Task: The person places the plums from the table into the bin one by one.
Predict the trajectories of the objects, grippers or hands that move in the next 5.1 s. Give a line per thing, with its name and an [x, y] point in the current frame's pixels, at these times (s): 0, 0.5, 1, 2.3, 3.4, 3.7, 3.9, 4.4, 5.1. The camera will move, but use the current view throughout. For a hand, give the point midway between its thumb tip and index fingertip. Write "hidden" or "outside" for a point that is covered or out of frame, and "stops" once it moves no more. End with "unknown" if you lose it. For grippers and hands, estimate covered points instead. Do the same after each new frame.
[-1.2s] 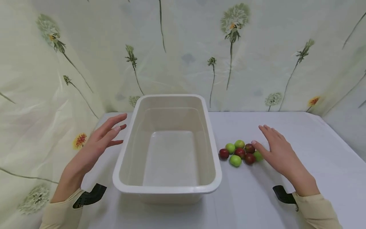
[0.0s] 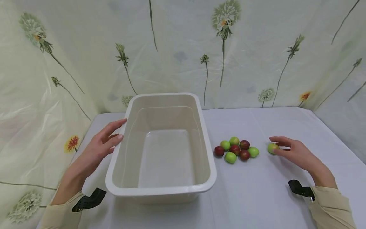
green plum: [273, 149] [273, 149] [272, 147] [250, 135] [233, 131] [230, 128] [227, 125] [220, 118] [205, 106]
right hand: [273, 143] [273, 146] [272, 145] [254, 133] [239, 129] [236, 126] [234, 124] [228, 118] [216, 107]

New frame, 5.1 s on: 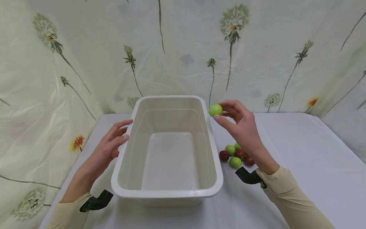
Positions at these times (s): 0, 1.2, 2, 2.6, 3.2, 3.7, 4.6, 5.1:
green plum: [216, 111] [182, 128] [167, 153] stops
right hand: [223, 111] [189, 128] [192, 123] [203, 118] [220, 117] [236, 123] [254, 137] [264, 145]

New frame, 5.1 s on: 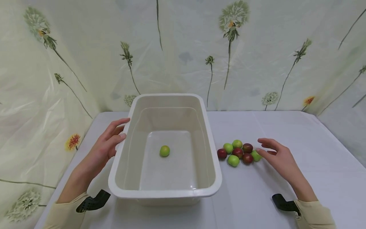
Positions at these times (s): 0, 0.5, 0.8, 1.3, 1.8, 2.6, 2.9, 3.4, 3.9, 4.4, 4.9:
green plum: [256, 155] [256, 155] [257, 155] [256, 155] [257, 155] [255, 149] [252, 146] [245, 139] [235, 131] [229, 125] [226, 121]
right hand: [262, 143] [259, 149] [259, 151] [258, 153] [258, 152] [257, 145] [255, 142] [248, 136] [239, 128] [234, 124] [231, 120]

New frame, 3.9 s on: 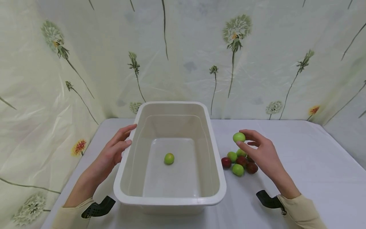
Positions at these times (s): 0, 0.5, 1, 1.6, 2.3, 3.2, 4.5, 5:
green plum: [239, 138] [233, 133] [230, 128] [220, 121] [205, 117] [186, 128] [161, 188] [161, 188]
right hand: [243, 136] [238, 131] [235, 127] [226, 120] [211, 118] [192, 130] [198, 124] [210, 123]

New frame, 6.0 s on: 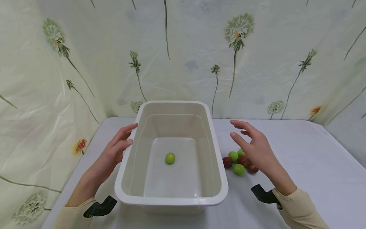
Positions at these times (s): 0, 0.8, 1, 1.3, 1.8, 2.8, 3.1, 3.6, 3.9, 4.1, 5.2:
red plum: [253, 168] [253, 168] [253, 168] [253, 168] [253, 168] [253, 168] [253, 169] [252, 168] [253, 168] [252, 168] [245, 162]
right hand: [236, 128] [254, 138] [257, 141] [261, 146] [264, 150] [255, 164] [255, 166] [255, 166] [256, 165] [255, 165] [249, 158]

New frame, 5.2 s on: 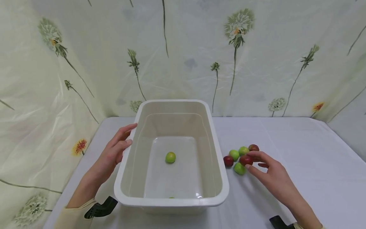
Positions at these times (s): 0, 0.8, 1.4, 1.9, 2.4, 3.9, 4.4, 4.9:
red plum: [246, 161] [236, 152] [233, 141] [233, 131] [229, 122] [189, 129] [188, 138] [193, 175]
right hand: [250, 156] [240, 150] [239, 140] [239, 130] [236, 122] [196, 129] [194, 138] [195, 136]

